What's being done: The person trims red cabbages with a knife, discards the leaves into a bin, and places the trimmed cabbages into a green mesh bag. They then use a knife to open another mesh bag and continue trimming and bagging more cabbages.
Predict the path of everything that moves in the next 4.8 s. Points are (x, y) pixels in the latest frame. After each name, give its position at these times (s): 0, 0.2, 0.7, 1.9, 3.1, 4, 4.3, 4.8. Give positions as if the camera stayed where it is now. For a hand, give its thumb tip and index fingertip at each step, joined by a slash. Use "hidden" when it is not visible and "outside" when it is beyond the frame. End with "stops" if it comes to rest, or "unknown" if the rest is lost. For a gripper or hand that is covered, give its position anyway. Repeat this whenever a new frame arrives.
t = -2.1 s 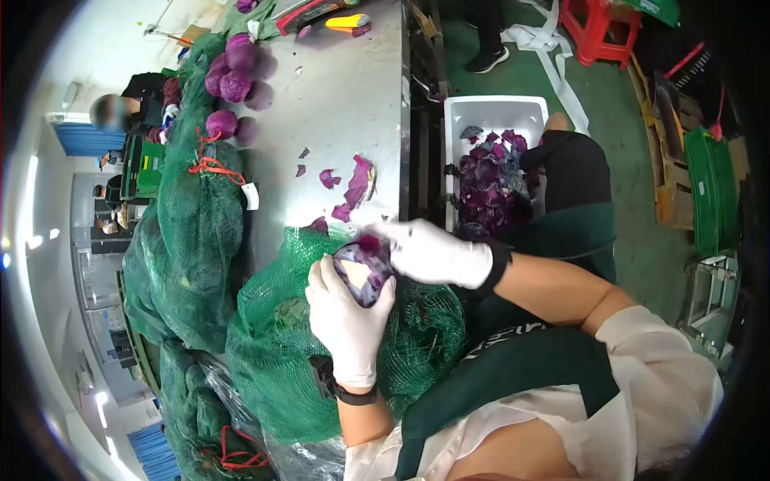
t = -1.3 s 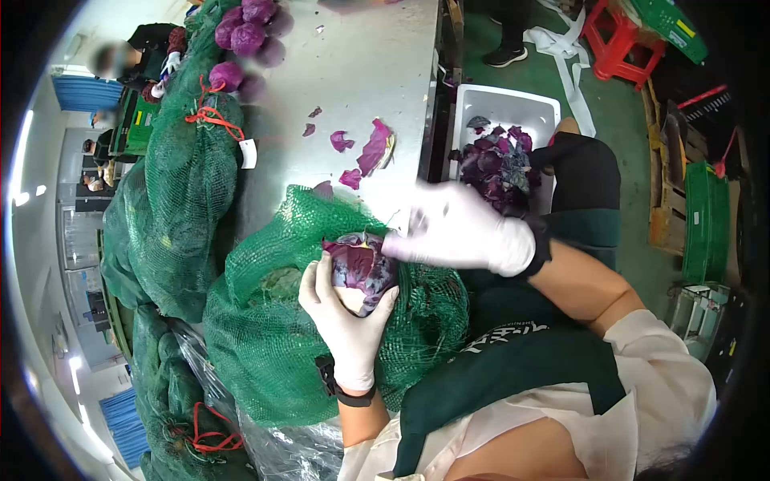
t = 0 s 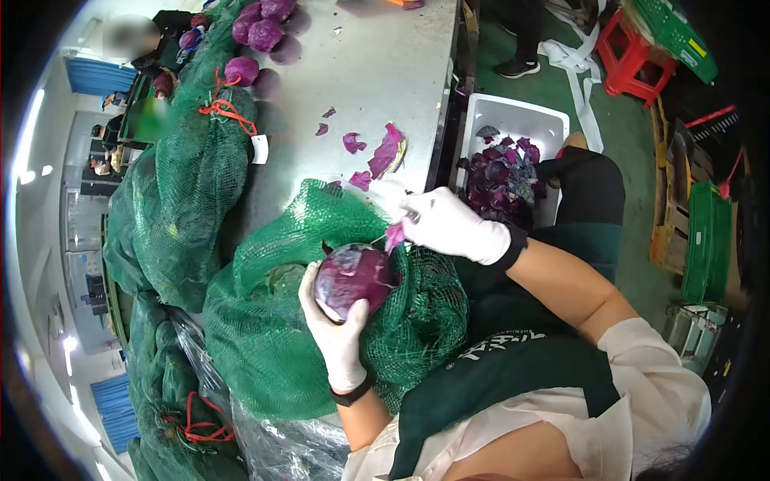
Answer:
red cabbage: (354, 280) (342, 295) (417, 288) (379, 225) (366, 196) (407, 197) (370, 237) (394, 243)
curved knife: (391, 207) (430, 166) (508, 183) (505, 116) (405, 133) (426, 129) (496, 109) (419, 191)
left hand: (368, 301)/(316, 265) (333, 336)/(289, 275) (428, 345)/(360, 237) (318, 234)/(373, 195) (403, 231)/(318, 165) (429, 214)/(375, 174) (411, 261)/(319, 219) (430, 279)/(342, 218)
right hand: (405, 220)/(399, 215) (435, 186)/(432, 165) (498, 199)/(497, 197) (516, 157)/(522, 142) (396, 167)/(388, 156) (433, 157)/(416, 148) (483, 143)/(479, 135) (424, 223)/(411, 206)

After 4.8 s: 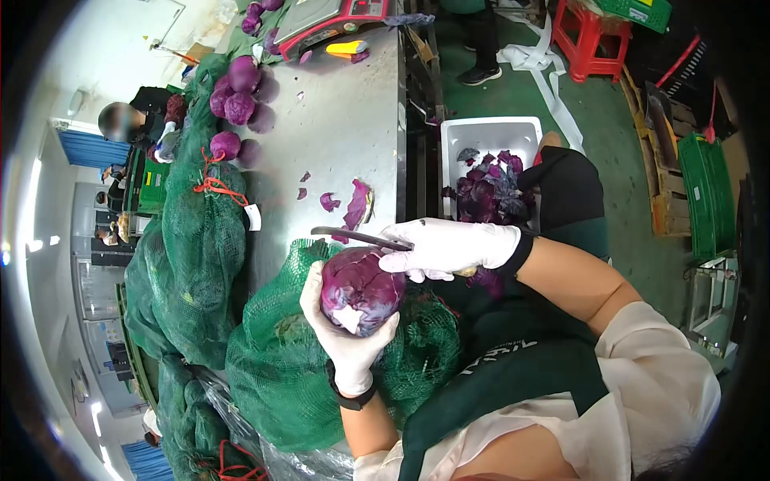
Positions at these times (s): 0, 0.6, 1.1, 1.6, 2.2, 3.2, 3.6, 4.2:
red cabbage: (361, 289) (342, 317) (391, 331) (321, 298) (341, 288) (321, 275) (330, 285) (357, 278)
curved knife: (375, 240) (400, 207) (396, 272) (429, 200) (341, 256) (354, 227) (361, 225) (365, 275)
left hand: (399, 313)/(314, 275) (312, 322)/(291, 290) (404, 365)/(369, 306) (321, 338)/(274, 282) (367, 311)/(309, 271) (273, 293)/(307, 254) (367, 336)/(274, 260) (395, 290)/(321, 262)
right hand: (380, 268)/(375, 253) (411, 230)/(405, 207) (398, 306)/(409, 286) (442, 227)/(446, 228) (367, 283)/(359, 262) (379, 268)/(351, 222) (365, 253)/(360, 266) (398, 279)/(361, 235)

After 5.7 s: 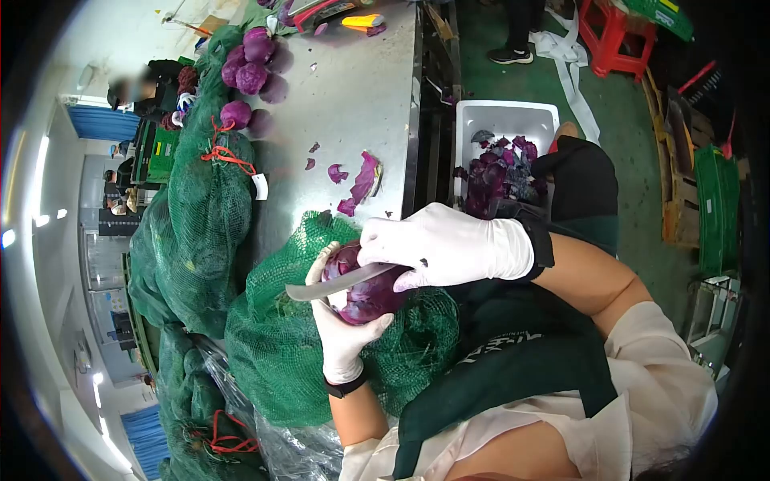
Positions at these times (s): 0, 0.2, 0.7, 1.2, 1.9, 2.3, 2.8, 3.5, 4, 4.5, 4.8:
red cabbage: (363, 286) (360, 281) (330, 279) (329, 286) (316, 271) (331, 253) (316, 276) (351, 255) (358, 243) (363, 237) (367, 253)
curved knife: (359, 275) (364, 285) (397, 242) (353, 246) (386, 234) (372, 216) (369, 214) (367, 247) (361, 236) (357, 223) (399, 144)
left hand: (398, 319)/(326, 251) (388, 315)/(325, 250) (311, 320)/(306, 267) (268, 316)/(309, 257) (282, 281)/(324, 240) (373, 295)/(296, 249) (319, 323)/(310, 262) (372, 290)/(303, 246) (391, 255)/(322, 226) (394, 249)/(328, 218) (395, 268)/(330, 232)
right hand: (400, 290)/(378, 261) (402, 288)/(389, 267) (413, 267)/(410, 257) (368, 271)/(359, 243) (387, 271)/(352, 211) (357, 227)/(372, 256) (383, 246)/(372, 229) (392, 256)/(360, 219) (396, 239)/(355, 204) (390, 232)/(357, 195) (404, 166)/(389, 171)

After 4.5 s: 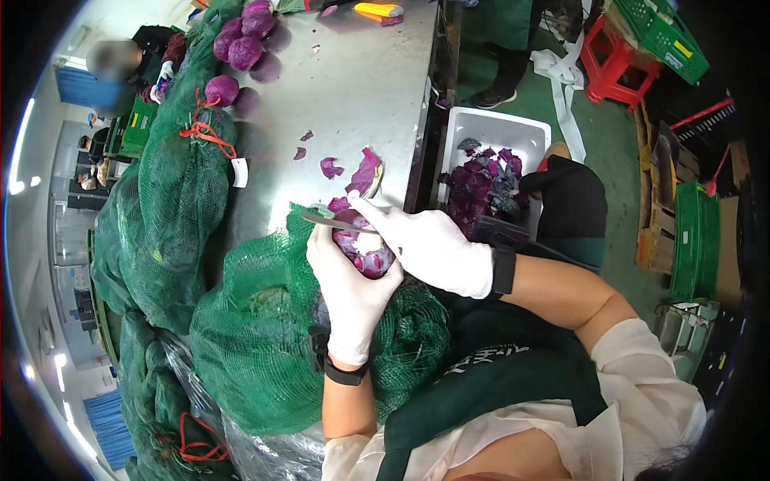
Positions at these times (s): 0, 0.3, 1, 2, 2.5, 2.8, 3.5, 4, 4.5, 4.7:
red cabbage: (363, 244) (367, 262) (346, 263) (375, 274) (311, 271) (346, 279) (305, 274) (324, 309) (362, 292) (361, 288)
curved knife: (357, 228) (411, 145) (339, 229) (390, 232) (449, 185) (368, 221) (412, 187) (438, 160) (360, 281) (357, 288)
left hand: (396, 260)/(326, 220) (394, 280)/(327, 236) (385, 281)/(319, 235) (408, 303)/(345, 252) (272, 304)/(283, 254) (351, 323)/(302, 257) (249, 297)/(298, 244) (259, 315)/(307, 259) (383, 324)/(338, 256) (382, 322)/(341, 253)
right hand: (393, 241)/(361, 197) (413, 170)/(396, 173) (359, 237)/(369, 231) (406, 263)/(385, 238) (459, 217)/(447, 191) (382, 254)/(381, 237) (414, 234)/(416, 207) (436, 187)/(442, 181) (388, 280)/(366, 259) (385, 270)/(371, 260)

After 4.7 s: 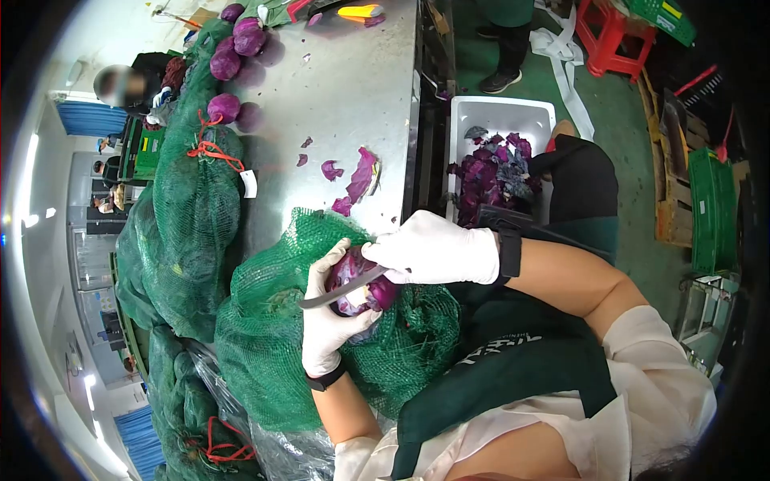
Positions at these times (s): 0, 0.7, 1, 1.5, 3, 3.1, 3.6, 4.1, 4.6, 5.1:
red cabbage: (362, 283) (320, 277) (323, 280) (340, 287) (366, 242) (366, 241) (360, 261) (347, 278) (358, 288) (360, 276)
curved knife: (359, 283) (371, 221) (354, 247) (370, 221) (368, 222) (366, 220) (392, 185) (360, 206) (344, 269) (362, 287)
left hand: (384, 314)/(342, 251) (268, 291)/(292, 257) (272, 294)/(296, 257) (374, 315)/(309, 259) (394, 251)/(331, 223) (396, 251)/(332, 224) (388, 275)/(327, 242) (376, 309)/(316, 262) (381, 324)/(331, 256) (394, 300)/(338, 249)
right hand: (385, 263)/(371, 255) (389, 247)/(383, 234) (373, 278)/(363, 250) (366, 254)/(360, 255) (396, 236)/(379, 210) (396, 232)/(377, 206) (407, 216)/(396, 210) (374, 243)/(374, 200) (371, 275)/(351, 256) (372, 262)/(379, 255)

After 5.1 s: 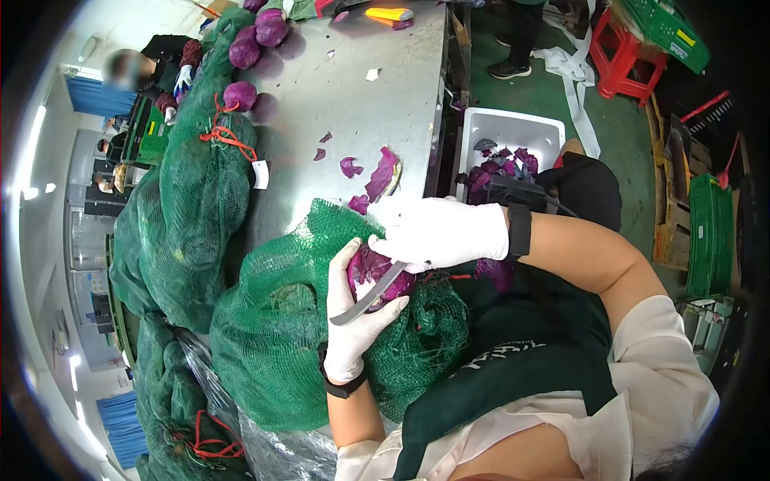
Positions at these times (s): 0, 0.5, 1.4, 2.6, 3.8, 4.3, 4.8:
red cabbage: (379, 274) (378, 287) (369, 307) (357, 301) (399, 286) (380, 281) (369, 271)
curved knife: (380, 285) (422, 152) (414, 192) (381, 268) (430, 267) (429, 209) (389, 226)
left hand: (412, 300)/(358, 245) (412, 317)/(352, 261) (385, 323)/(340, 295) (380, 326)/(319, 276) (356, 301)/(372, 256) (337, 298)/(359, 252) (398, 288)/(328, 249)
right hand: (392, 261)/(399, 254) (424, 167)/(428, 170) (423, 216)/(423, 207) (386, 306)/(379, 265) (445, 288)/(426, 234) (430, 253)/(415, 231) (398, 242)/(378, 205)

